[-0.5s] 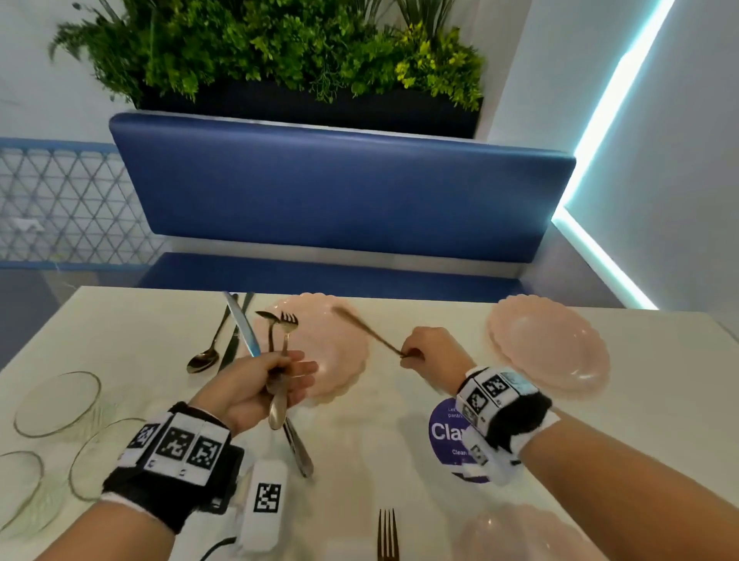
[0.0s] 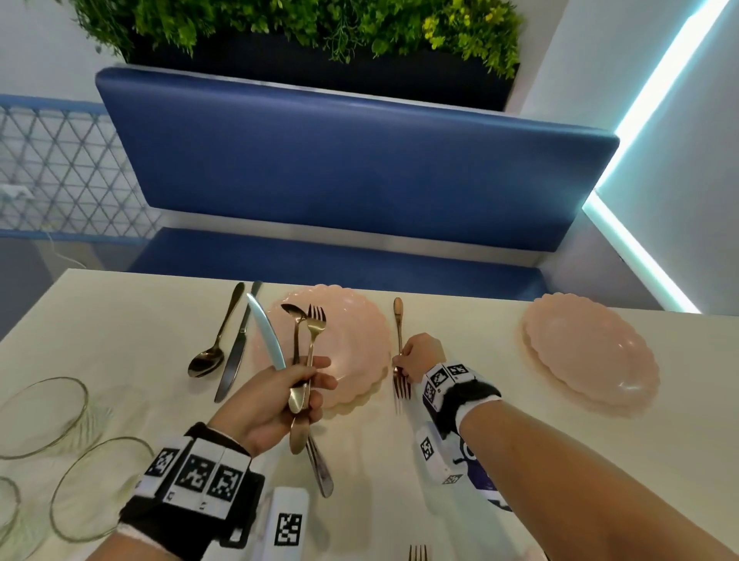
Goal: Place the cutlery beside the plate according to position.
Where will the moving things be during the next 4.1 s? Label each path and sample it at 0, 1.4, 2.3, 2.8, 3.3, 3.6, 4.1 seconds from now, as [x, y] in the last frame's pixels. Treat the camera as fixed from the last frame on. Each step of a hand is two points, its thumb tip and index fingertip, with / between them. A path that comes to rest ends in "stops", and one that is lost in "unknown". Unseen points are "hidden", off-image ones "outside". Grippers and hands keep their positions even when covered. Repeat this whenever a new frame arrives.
table knife: [289, 396] [369, 340] [501, 421] [497, 420] [503, 359] [517, 328] [511, 319]
copper spoon: [297, 361] [323, 299] [378, 355] [382, 357] [390, 353] stops
copper fork: [309, 361] [332, 300] [389, 367] [393, 368] [401, 366] stops
left hand: [315, 368]/[332, 365] [348, 296]/[362, 306] [391, 362]/[405, 374] [395, 364]/[410, 373] [403, 360]/[418, 368] [401, 362]/[416, 371] [406, 358]/[420, 368]
right hand: [394, 356]/[404, 358] [396, 400]/[383, 379] [495, 370]/[484, 371] [492, 373]/[464, 355] [493, 362]/[491, 362] [507, 341]/[504, 342] [500, 333]/[502, 333]

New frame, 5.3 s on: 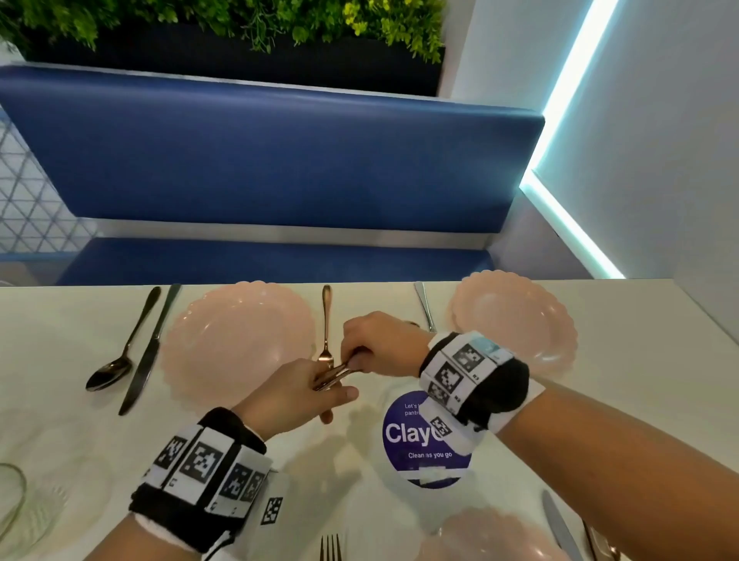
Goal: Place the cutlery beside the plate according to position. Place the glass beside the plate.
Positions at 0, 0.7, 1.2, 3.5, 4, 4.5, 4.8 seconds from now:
copper spoon: [352, 365] [406, 328] [411, 323] [414, 330] stops
copper fork: [328, 379] [312, 350] [313, 350] hidden [587, 326] hidden hidden
left hand: [356, 385]/[343, 396] [298, 360]/[315, 369] [299, 362]/[319, 367] unknown
right hand: [345, 356]/[342, 358] [397, 317]/[401, 324] [407, 311]/[404, 313] unknown

